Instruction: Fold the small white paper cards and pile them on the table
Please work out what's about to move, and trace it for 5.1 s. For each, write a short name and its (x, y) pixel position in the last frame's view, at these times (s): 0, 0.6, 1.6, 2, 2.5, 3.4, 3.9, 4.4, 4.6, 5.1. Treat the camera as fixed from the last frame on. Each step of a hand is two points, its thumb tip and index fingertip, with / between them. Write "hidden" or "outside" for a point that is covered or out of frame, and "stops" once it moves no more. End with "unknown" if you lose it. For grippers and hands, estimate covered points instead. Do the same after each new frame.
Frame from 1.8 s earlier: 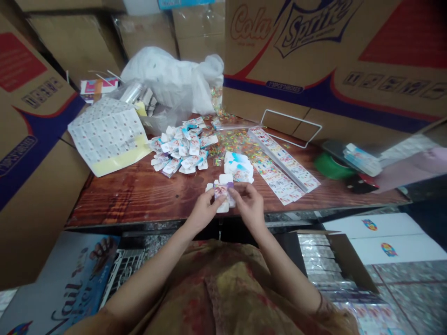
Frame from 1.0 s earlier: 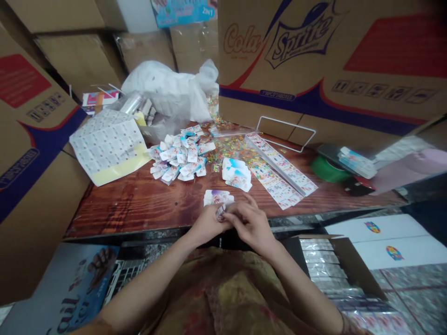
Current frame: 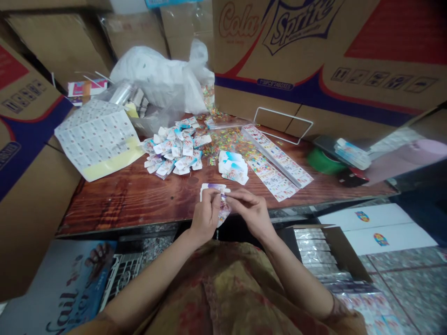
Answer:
white and purple paper card: (222, 208) (226, 209) (166, 134) hidden hidden hidden hidden hidden hidden hidden
white and purple paper card: (212, 189) (212, 189) (215, 193) (220, 183) (221, 196) (221, 204) (226, 201) (227, 201) (226, 205) (229, 209)
left hand: (218, 197)/(218, 193) (221, 197)/(222, 195) (178, 137)/(171, 129) (214, 191)/(208, 187) (219, 198)/(223, 195) (233, 216)/(229, 214) (241, 219)/(234, 207) (225, 192)/(227, 192) (223, 192)/(225, 193) (223, 196)/(223, 197)
right hand: (227, 199)/(224, 195) (231, 195)/(229, 198) (214, 197)/(219, 184) (218, 192)/(227, 180) (222, 201)/(216, 187) (229, 200)/(226, 205) (228, 201)/(230, 190) (237, 193)/(231, 200) (234, 202)/(227, 196) (234, 198)/(230, 198)

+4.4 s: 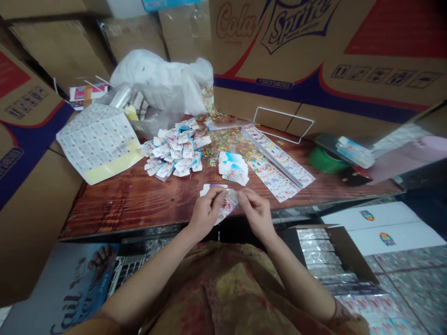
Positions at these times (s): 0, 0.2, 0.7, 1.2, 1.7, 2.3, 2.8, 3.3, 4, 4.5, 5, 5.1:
white and purple paper card: (226, 204) (224, 208) (227, 211) (230, 211) (214, 203) hidden hidden hidden hidden hidden hidden hidden
white and purple paper card: (212, 189) (212, 189) (212, 189) (212, 189) (212, 189) (219, 187) (224, 190) (222, 199) (226, 206) (225, 209) stops
left hand: (224, 194)/(227, 194) (223, 194)/(225, 194) (223, 198)/(223, 199) (225, 201)/(225, 204) (207, 184)/(207, 188) (212, 192)/(205, 185) (226, 196)/(227, 191) (228, 206)/(229, 205) (243, 218)/(232, 206) (218, 194)/(219, 194) (222, 198)/(222, 197) (221, 198)/(222, 197)
right hand: (237, 195)/(231, 202) (234, 204)/(226, 198) (233, 200)/(230, 200) (235, 198)/(232, 198) (227, 204)/(222, 192) (219, 186)/(223, 186) (228, 189)/(229, 181) (226, 200)/(224, 205) (229, 199)/(231, 194) (232, 198)/(227, 200) stops

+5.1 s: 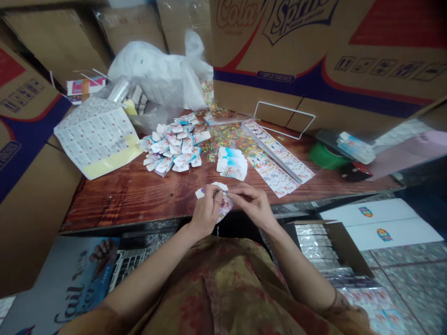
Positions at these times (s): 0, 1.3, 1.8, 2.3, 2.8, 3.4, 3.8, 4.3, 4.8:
white and purple paper card: (208, 189) (218, 184) (222, 194) (222, 197) (224, 199) (222, 203) (224, 203) (216, 205) hidden
left hand: (220, 192)/(220, 192) (218, 187)/(210, 185) (219, 199)/(221, 195) (229, 209)/(224, 209) (239, 207)/(227, 194) (218, 190)/(219, 190) (219, 193)/(220, 192) (210, 185)/(210, 186) (193, 167)/(191, 163)
right hand: (229, 195)/(225, 195) (226, 186)/(229, 189) (222, 193)/(221, 192) (222, 202)/(225, 206) (228, 195)/(229, 190) (227, 196)/(225, 193) (228, 193)/(227, 193) (226, 197)/(218, 195) (212, 197)/(217, 182)

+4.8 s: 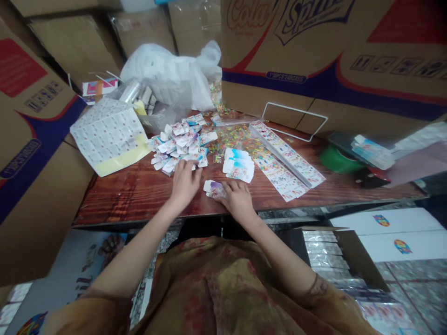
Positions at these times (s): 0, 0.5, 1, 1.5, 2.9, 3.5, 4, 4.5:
white and purple paper card: (216, 189) (225, 187) (229, 195) (228, 202) (233, 209) (235, 211) (232, 213) (175, 138)
left hand: (199, 168)/(198, 164) (228, 194)/(228, 194) (228, 199)/(230, 201) (230, 209)/(233, 209) (226, 194)/(227, 194) (228, 195)/(228, 193) (226, 196)/(227, 195) (187, 141)/(182, 136)
right hand: (217, 198)/(222, 184) (233, 187)/(233, 185) (228, 191)/(228, 183) (228, 199)/(230, 205) (239, 202)/(235, 196) (240, 199)/(235, 198) (239, 203)/(230, 201) (215, 202)/(212, 183)

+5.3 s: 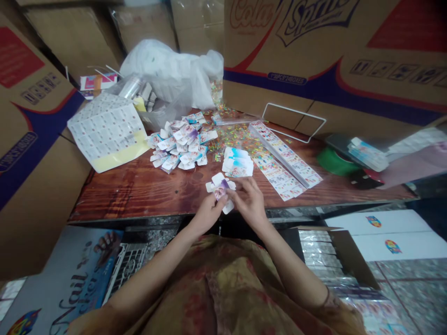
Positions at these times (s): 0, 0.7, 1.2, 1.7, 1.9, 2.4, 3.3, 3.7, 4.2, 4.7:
white and purple paper card: (223, 189) (226, 203) (225, 200) (224, 203) (225, 205) (222, 208) hidden hidden (214, 171) (214, 171)
left hand: (228, 197)/(228, 203) (229, 205)/(229, 211) (232, 209)/(231, 208) (243, 216)/(231, 200) (226, 198)/(223, 194) (218, 195)/(218, 193) unknown
right hand: (227, 191)/(227, 184) (224, 195)/(223, 193) (225, 201)/(228, 207) (229, 198)/(232, 193) (228, 196)/(227, 195) (227, 201)/(227, 197) (220, 193)/(219, 174) (218, 186)/(226, 186) (225, 186)/(228, 181) (225, 191)/(226, 197)

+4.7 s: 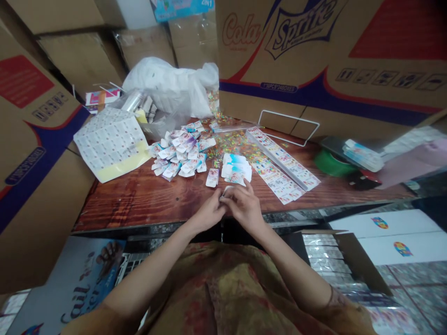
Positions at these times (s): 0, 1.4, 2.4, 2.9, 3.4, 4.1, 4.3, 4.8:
white and purple paper card: (225, 195) (222, 211) (208, 197) (209, 195) (165, 134) hidden hidden hidden
white and blue paper card: (237, 171) (237, 171) (237, 171) (237, 171) (237, 171) (239, 171) (239, 171) (246, 171)
left hand: (226, 205)/(227, 203) (218, 194)/(220, 195) (203, 179)/(204, 181) (208, 179)/(209, 183) (172, 130)/(163, 123) (219, 199)/(222, 195) (224, 198)/(228, 194) (232, 188)/(231, 185)
right hand: (224, 196)/(224, 202) (230, 204)/(225, 199) (223, 185)/(225, 181) (218, 188)/(216, 180) (215, 138)/(215, 134) (241, 177)/(242, 173) (241, 178)/(241, 171) (247, 170)/(251, 174)

